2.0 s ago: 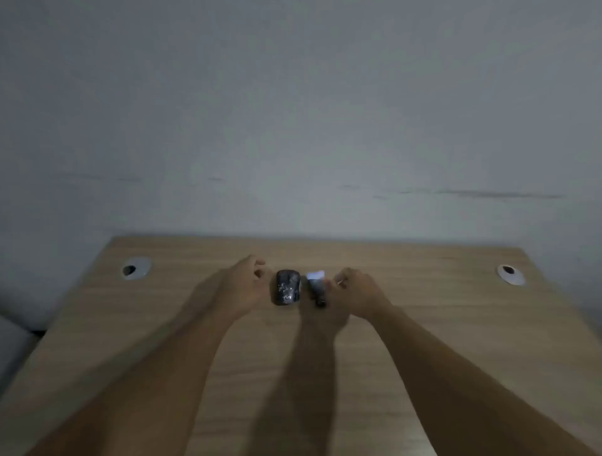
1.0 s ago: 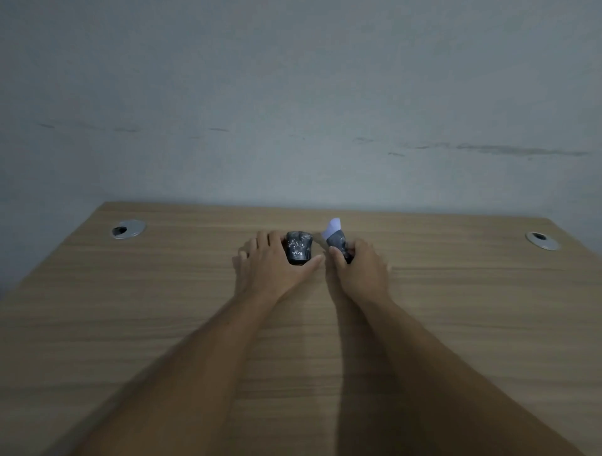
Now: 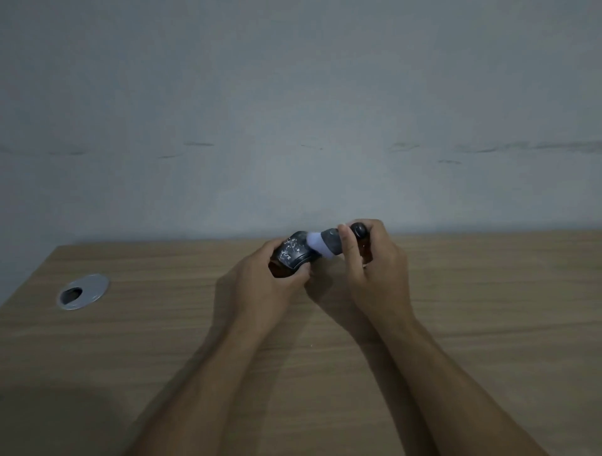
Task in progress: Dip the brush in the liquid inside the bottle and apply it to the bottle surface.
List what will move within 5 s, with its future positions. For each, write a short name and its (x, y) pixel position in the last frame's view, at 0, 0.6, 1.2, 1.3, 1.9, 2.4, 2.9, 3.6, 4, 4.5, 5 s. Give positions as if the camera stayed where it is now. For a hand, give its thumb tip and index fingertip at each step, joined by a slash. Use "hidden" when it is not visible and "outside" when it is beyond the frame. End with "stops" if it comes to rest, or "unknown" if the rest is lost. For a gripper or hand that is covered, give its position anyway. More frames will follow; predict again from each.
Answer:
black computer mouse: (296, 251) (310, 257) (309, 262) (311, 262) (311, 259) (313, 254) (320, 256) (327, 257) (322, 256) (324, 257) (315, 255)
black brush with pale bristles: (337, 239) (356, 244) (343, 244) (350, 246) (344, 245) (349, 249) (370, 242) (367, 246) (356, 246) (360, 245) (340, 260)
left hand: (305, 269)/(298, 247) (315, 276)/(307, 250) (315, 284)/(308, 252) (315, 284)/(309, 252) (317, 280)/(309, 250) (319, 275)/(309, 246) (328, 275)/(316, 247) (332, 282)/(320, 246) (326, 281)/(317, 243) (327, 278)/(320, 251) (323, 277)/(317, 256)
right hand: (346, 231)/(348, 234) (364, 232)/(366, 239) (353, 235)/(355, 241) (357, 235)/(360, 242) (354, 235)/(360, 242) (355, 239)/(362, 251) (381, 231)/(384, 245) (375, 235)/(378, 243) (365, 239)/(367, 244) (373, 237)/(375, 245) (351, 255)/(357, 255)

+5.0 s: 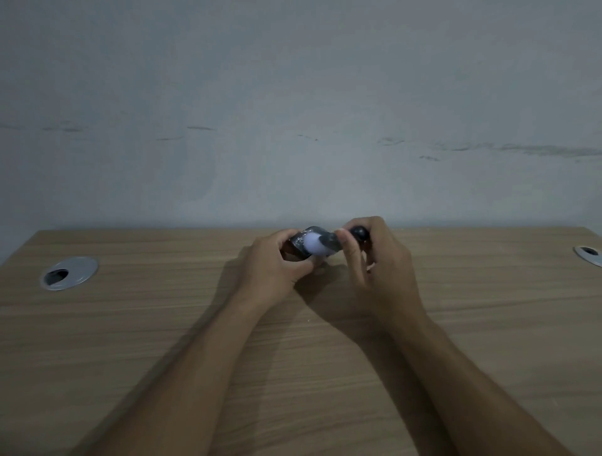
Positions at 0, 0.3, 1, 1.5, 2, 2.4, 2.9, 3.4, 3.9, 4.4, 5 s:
black computer mouse: (308, 242) (313, 243) (311, 241) (311, 241) (320, 243) (324, 243) (324, 245) (323, 243) (324, 242) (319, 239) (318, 237)
black brush with pale bristles: (335, 240) (342, 230) (338, 236) (321, 245) (352, 232) (363, 231) (355, 231) (357, 231) (359, 230) (354, 235) (355, 236)
left hand: (317, 260)/(311, 240) (319, 263)/(309, 228) (315, 260)/(308, 222) (285, 268)/(305, 225) (318, 264)/(318, 223) (323, 263)/(322, 219) (315, 263)/(319, 217) (318, 262)/(316, 215) (324, 265)/(316, 216) (323, 259)/(312, 215) (325, 256)/(312, 216)
right hand: (346, 234)/(350, 235) (353, 226)/(358, 225) (345, 231)/(353, 229) (326, 241)/(332, 240) (358, 225)/(362, 229) (370, 223)/(373, 225) (363, 225)/(367, 224) (366, 224)/(367, 224) (370, 224)/(368, 225) (367, 225)/(361, 233) (369, 227)/(362, 233)

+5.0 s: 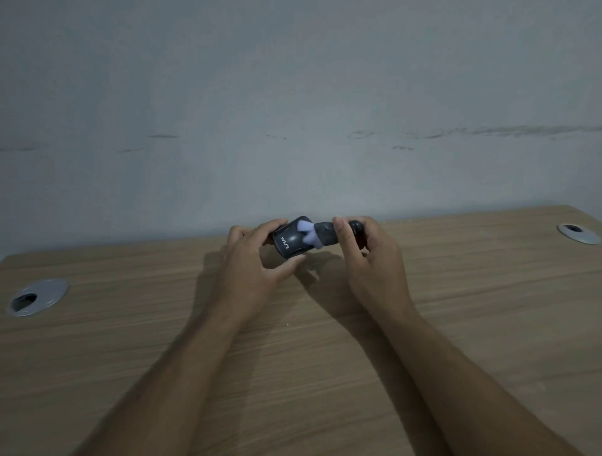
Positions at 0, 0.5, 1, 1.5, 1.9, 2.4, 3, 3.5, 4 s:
black brush with pale bristles: (330, 232) (298, 233) (331, 231) (294, 245) (318, 235) (328, 231) (319, 232) (329, 226) (331, 227)
left hand: (302, 256)/(285, 215) (303, 261)/(294, 247) (305, 255)/(290, 215) (264, 262)/(277, 219) (298, 256)/(285, 219) (305, 255)/(288, 220) (291, 264)/(292, 223) (291, 260)/(293, 216) (299, 257)/(287, 215)
right hand: (344, 222)/(338, 229) (310, 234)/(311, 226) (340, 225)/(342, 226) (303, 241)/(307, 235) (330, 230)/(332, 228) (340, 223)/(340, 225) (330, 223)/(332, 227) (336, 219)/(339, 221) (341, 221)/(339, 222)

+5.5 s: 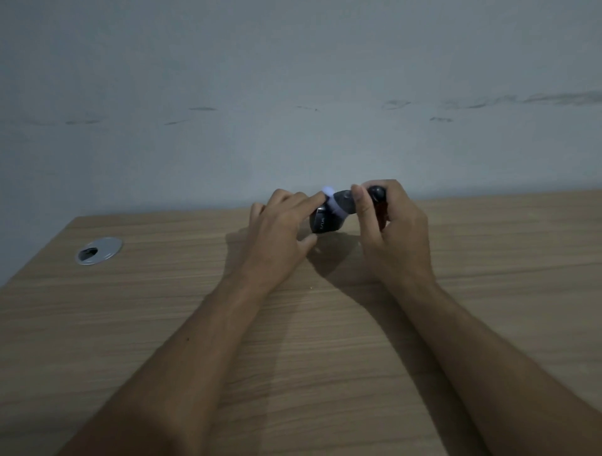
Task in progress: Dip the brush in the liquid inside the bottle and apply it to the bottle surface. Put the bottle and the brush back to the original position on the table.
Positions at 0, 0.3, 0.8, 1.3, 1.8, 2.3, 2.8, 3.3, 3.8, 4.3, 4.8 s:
black computer mouse: (326, 216) (330, 216) (329, 209) (334, 208) (326, 210) (324, 206) (345, 216) (349, 211) (335, 203) (332, 205) (311, 230)
black brush with pale bristles: (352, 200) (366, 199) (368, 202) (374, 202) (349, 208) (340, 223) (377, 197) (392, 198) (366, 206) (383, 203) (384, 225)
left hand: (316, 236)/(321, 192) (324, 234)/(327, 190) (333, 232)/(321, 188) (338, 231)/(324, 188) (331, 238)/(325, 191) (330, 238)/(323, 192) (339, 240)/(342, 194) (340, 238)/(345, 189) (346, 217)/(337, 202) (338, 221)/(327, 206) (325, 252)/(298, 232)
right hand: (364, 189)/(365, 195) (378, 189)/(375, 197) (382, 192)/(378, 202) (384, 195)/(378, 202) (364, 199)/(365, 203) (346, 217)/(353, 220) (386, 192)/(389, 193) (403, 192)/(403, 194) (384, 200)/(380, 201) (392, 199)/(389, 199) (391, 230)/(389, 211)

